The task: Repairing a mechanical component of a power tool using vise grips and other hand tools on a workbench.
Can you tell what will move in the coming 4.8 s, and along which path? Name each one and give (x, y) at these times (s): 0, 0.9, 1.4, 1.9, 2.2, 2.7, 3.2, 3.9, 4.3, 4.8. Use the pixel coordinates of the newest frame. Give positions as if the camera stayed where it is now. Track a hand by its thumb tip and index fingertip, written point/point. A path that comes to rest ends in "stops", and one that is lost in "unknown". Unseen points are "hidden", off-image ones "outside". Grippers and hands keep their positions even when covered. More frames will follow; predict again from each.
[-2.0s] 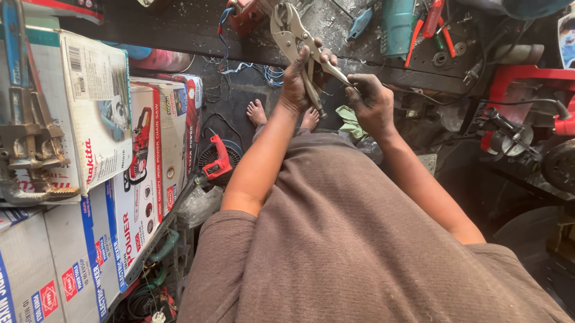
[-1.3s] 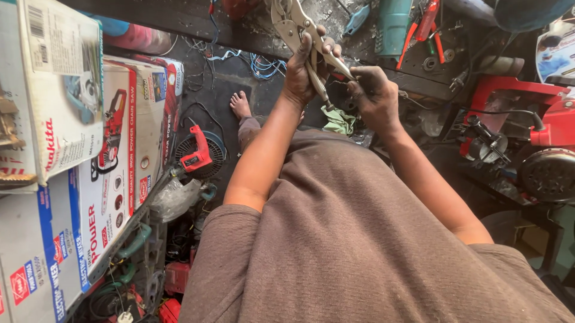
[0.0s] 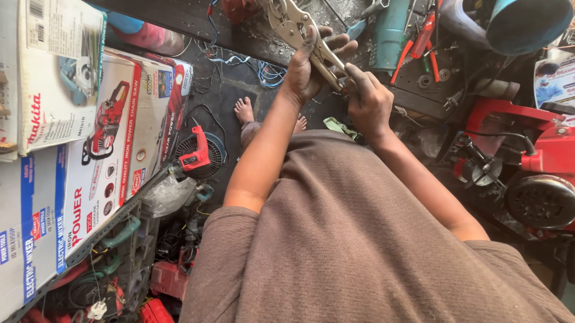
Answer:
silver locking pliers (vise grips): (306, 36) (310, 42) (308, 41) (305, 41) (302, 44) (313, 43) (302, 42) (379, 33) (336, 14) outside
left hand: (304, 31)/(326, 32) (312, 32)/(330, 37) (311, 33)/(330, 37) (309, 31)/(329, 28) (317, 41)/(330, 34) (325, 47)/(324, 57) (308, 42)/(312, 48) (318, 75)/(318, 72) (307, 75)/(305, 70) (289, 52)/(289, 53)
right hand: (349, 81)/(348, 64) (336, 102)/(337, 104) (340, 95)/(335, 106) (340, 93)/(335, 107) (331, 102)/(337, 94) (315, 94)/(326, 61) (308, 107)/(323, 48) (366, 63)/(350, 25) (334, 34)/(313, 11) (316, 13)/outside

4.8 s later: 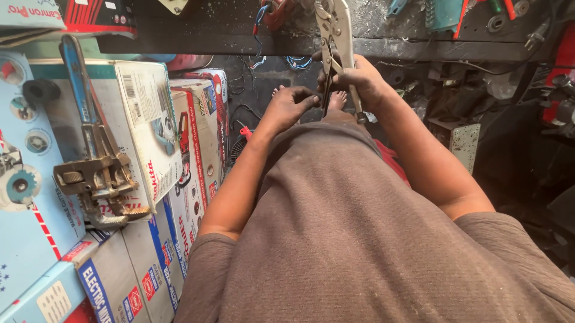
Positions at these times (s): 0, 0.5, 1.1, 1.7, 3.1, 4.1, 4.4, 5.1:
silver locking pliers (vise grips): (341, 49) (332, 47) (334, 58) (335, 61) (333, 66) stops
left hand: (317, 99)/(317, 96) (317, 98)/(317, 90) (359, 119)/(332, 92) (365, 121)/(342, 110) (360, 124)/(360, 124) (365, 129)/(363, 125) (364, 129)/(361, 125) (360, 127)/(367, 124)
right hand: (338, 80)/(317, 55) (329, 75)/(314, 59) (331, 84)/(317, 64) (337, 89)/(320, 74) (335, 92)/(317, 78) stops

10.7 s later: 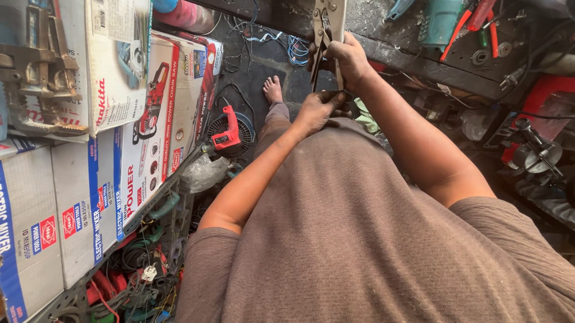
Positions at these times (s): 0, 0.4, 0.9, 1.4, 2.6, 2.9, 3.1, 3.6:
left hand: (343, 94)/(348, 97) (346, 97)/(352, 101) (345, 96)/(352, 100) (343, 93)/(350, 96) (344, 93)/(351, 97) (344, 94)/(350, 97) (345, 94)/(350, 97) (346, 95)/(326, 96)

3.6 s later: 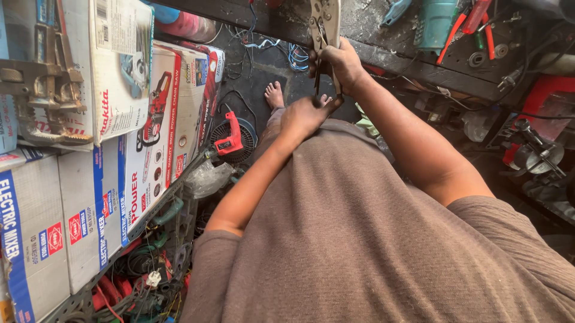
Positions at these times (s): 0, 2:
silver locking pliers (vise grips): (326, 38) (336, 11)
left hand: (342, 100)/(323, 101) outside
right hand: (322, 53)/(311, 46) (325, 28)/(336, 47)

